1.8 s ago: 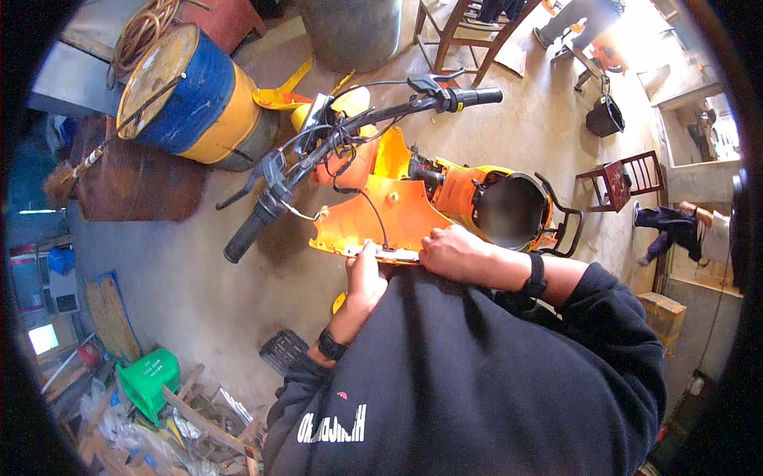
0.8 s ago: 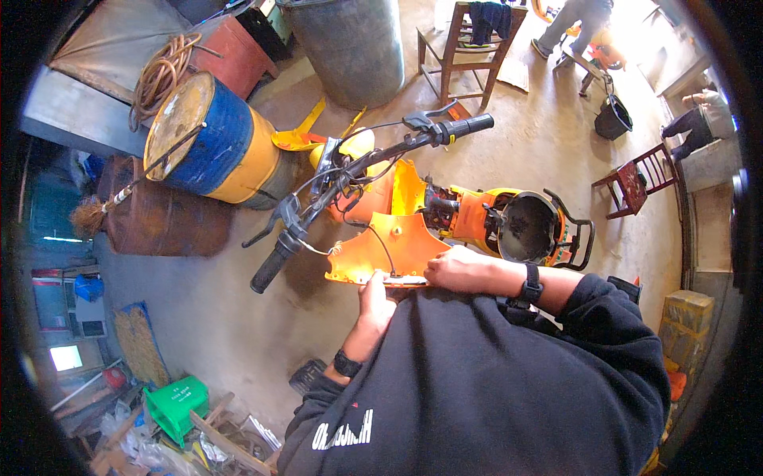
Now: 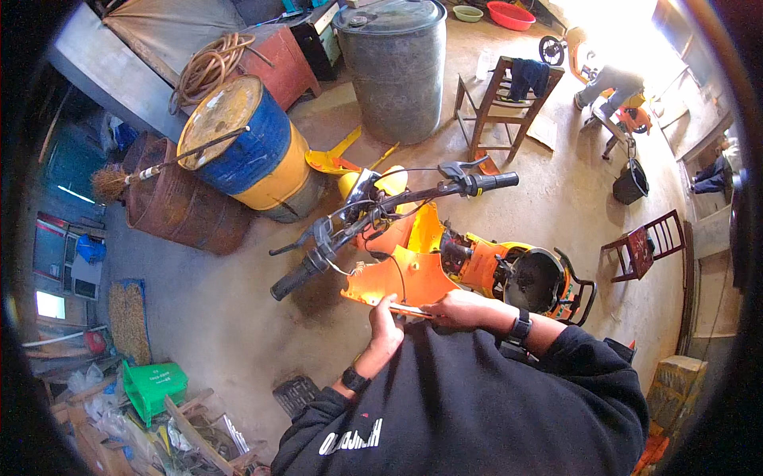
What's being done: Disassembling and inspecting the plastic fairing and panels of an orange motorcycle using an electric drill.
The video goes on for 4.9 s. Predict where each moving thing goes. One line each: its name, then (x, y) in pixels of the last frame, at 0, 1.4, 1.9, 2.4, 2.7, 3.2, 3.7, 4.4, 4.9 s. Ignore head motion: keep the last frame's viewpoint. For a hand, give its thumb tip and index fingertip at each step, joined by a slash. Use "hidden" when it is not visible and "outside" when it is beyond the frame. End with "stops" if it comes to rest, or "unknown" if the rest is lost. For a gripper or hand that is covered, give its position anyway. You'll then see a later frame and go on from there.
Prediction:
left hand: (391, 298)/(391, 295) (383, 307)/(383, 306) (384, 306)/(387, 305) (385, 304)/(387, 306) (386, 307)/(386, 305) (399, 299)/(401, 302) (404, 286)/(409, 292) stops
right hand: (435, 323)/(428, 316) (441, 315)/(440, 312) (441, 317)/(439, 313) (439, 318)/(442, 312) (434, 315)/(441, 308) (445, 308)/(451, 302) (450, 296)/(447, 293) (453, 295)/(449, 292) (452, 297)/(455, 295)

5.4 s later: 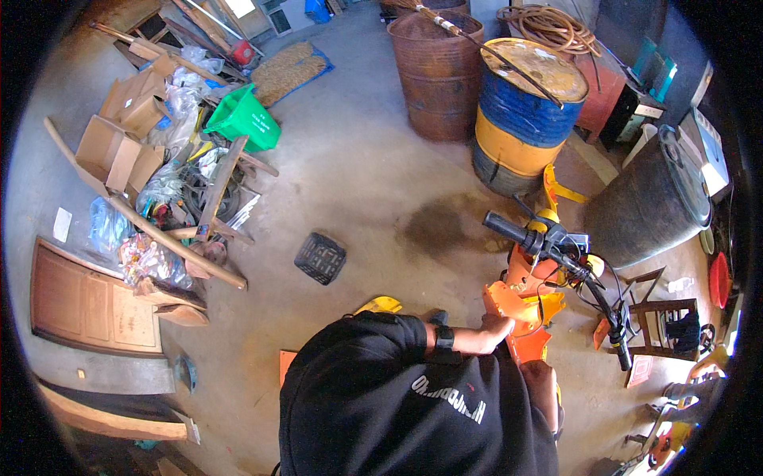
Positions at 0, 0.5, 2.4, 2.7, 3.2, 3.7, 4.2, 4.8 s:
left hand: (510, 325)/(507, 326) (510, 323)/(506, 325) (490, 322)/(490, 324) (496, 319)/(497, 326) (497, 319)/(494, 324) (489, 311)/(488, 317) (492, 313)/(491, 320) (496, 316)/(495, 322)
right hand: (523, 369)/(524, 371) (527, 368)/(525, 367) (513, 372)/(513, 366) (510, 366)/(511, 361) (507, 368)/(506, 364) (503, 367)/(503, 363) (500, 365)/(502, 366) (506, 366)/(506, 365)

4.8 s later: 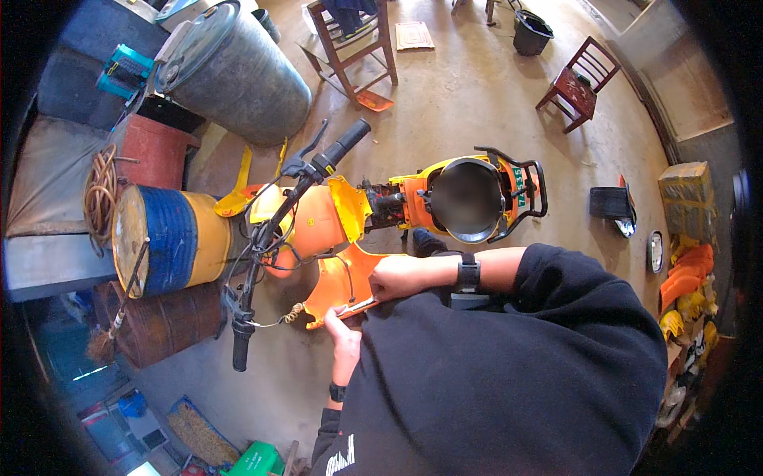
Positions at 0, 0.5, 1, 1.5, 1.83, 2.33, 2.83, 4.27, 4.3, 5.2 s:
orange plastic fairing panel: (346, 283) (352, 290) (359, 319) (355, 338) (331, 364) (312, 369) (301, 322) (299, 341) (300, 340) (294, 331)
left hand: (337, 305)/(346, 301) (338, 313)/(345, 307) (351, 349)/(356, 336) (357, 365)/(351, 364) (340, 384)/(318, 382) (304, 396)/(286, 381) (297, 347)/(276, 331) (299, 338)/(270, 324) (300, 337)/(270, 323) (300, 331)/(270, 318)
right hand: (382, 298)/(383, 294) (423, 191)/(426, 197) (464, 210)/(465, 211) (462, 209)/(464, 209) (464, 212)/(468, 211) (466, 209)/(472, 207) (363, 201)/(362, 201) (282, 356)/(278, 350) (282, 355)/(278, 350) (292, 345)/(276, 346)

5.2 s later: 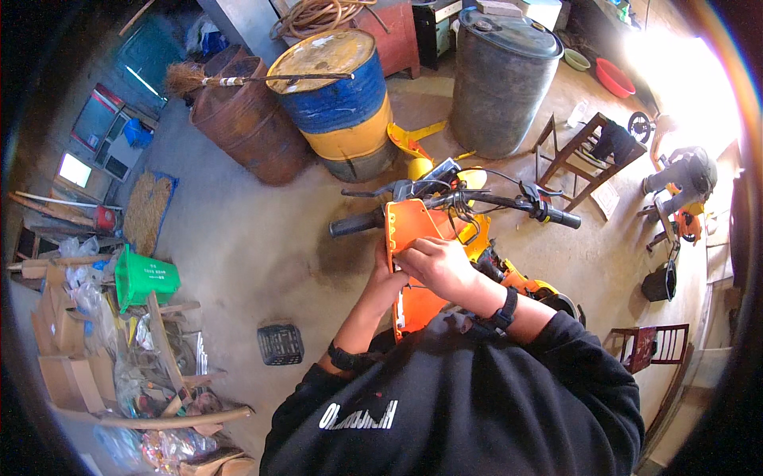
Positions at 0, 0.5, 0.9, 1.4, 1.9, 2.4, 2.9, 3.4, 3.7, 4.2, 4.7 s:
left hand: (410, 271)/(396, 237) (404, 275)/(397, 238) (407, 272)/(402, 233) (409, 270)/(401, 234) (408, 269)/(402, 237) (397, 279)/(395, 252) (402, 275)/(396, 246) (401, 275)/(394, 239) (400, 273)/(393, 236) (402, 258)/(392, 228) (407, 250)/(399, 221)
right hand: (410, 273)/(402, 259) (409, 274)/(398, 256) (409, 265)/(407, 255) (415, 268)/(403, 253) (410, 263)/(407, 253) (406, 271)/(400, 257) (402, 267)/(400, 253) (402, 262)/(404, 250) stops

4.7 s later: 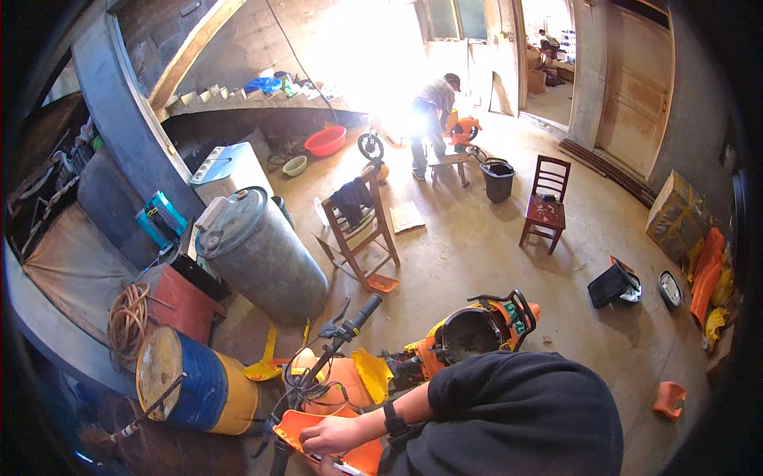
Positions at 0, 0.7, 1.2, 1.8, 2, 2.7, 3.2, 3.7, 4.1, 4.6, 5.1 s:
left hand: (328, 441)/(304, 432) (328, 438)/(305, 429) (333, 445)/(310, 437) (333, 451)/(310, 443) (333, 451)/(311, 444) (343, 447)/(318, 438) stops

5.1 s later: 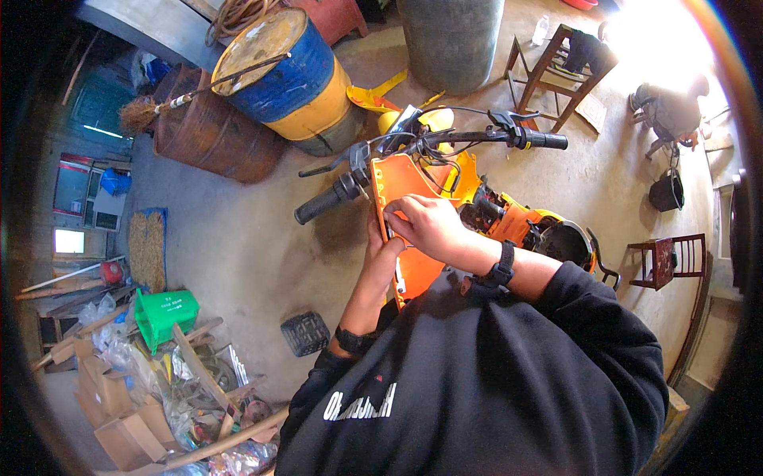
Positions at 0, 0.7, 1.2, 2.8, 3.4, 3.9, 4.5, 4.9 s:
orange plastic fairing panel: (409, 225) (410, 226) (409, 226) (416, 225) (395, 212) (384, 204) (392, 212) (390, 215)
left hand: (401, 243)/(388, 205) (407, 243)/(385, 206) (403, 269)/(380, 217) (404, 264)/(386, 211) (387, 271)/(368, 222) (383, 246)/(356, 213) (388, 248)/(372, 221) (385, 259)/(373, 225)
right hand: (391, 222)/(394, 213) (390, 223)/(394, 214) (392, 227)/(392, 216) (394, 214)/(400, 208) (417, 261)/(421, 254) (420, 280)/(407, 272) (416, 284)/(409, 276) (414, 291)/(405, 282)

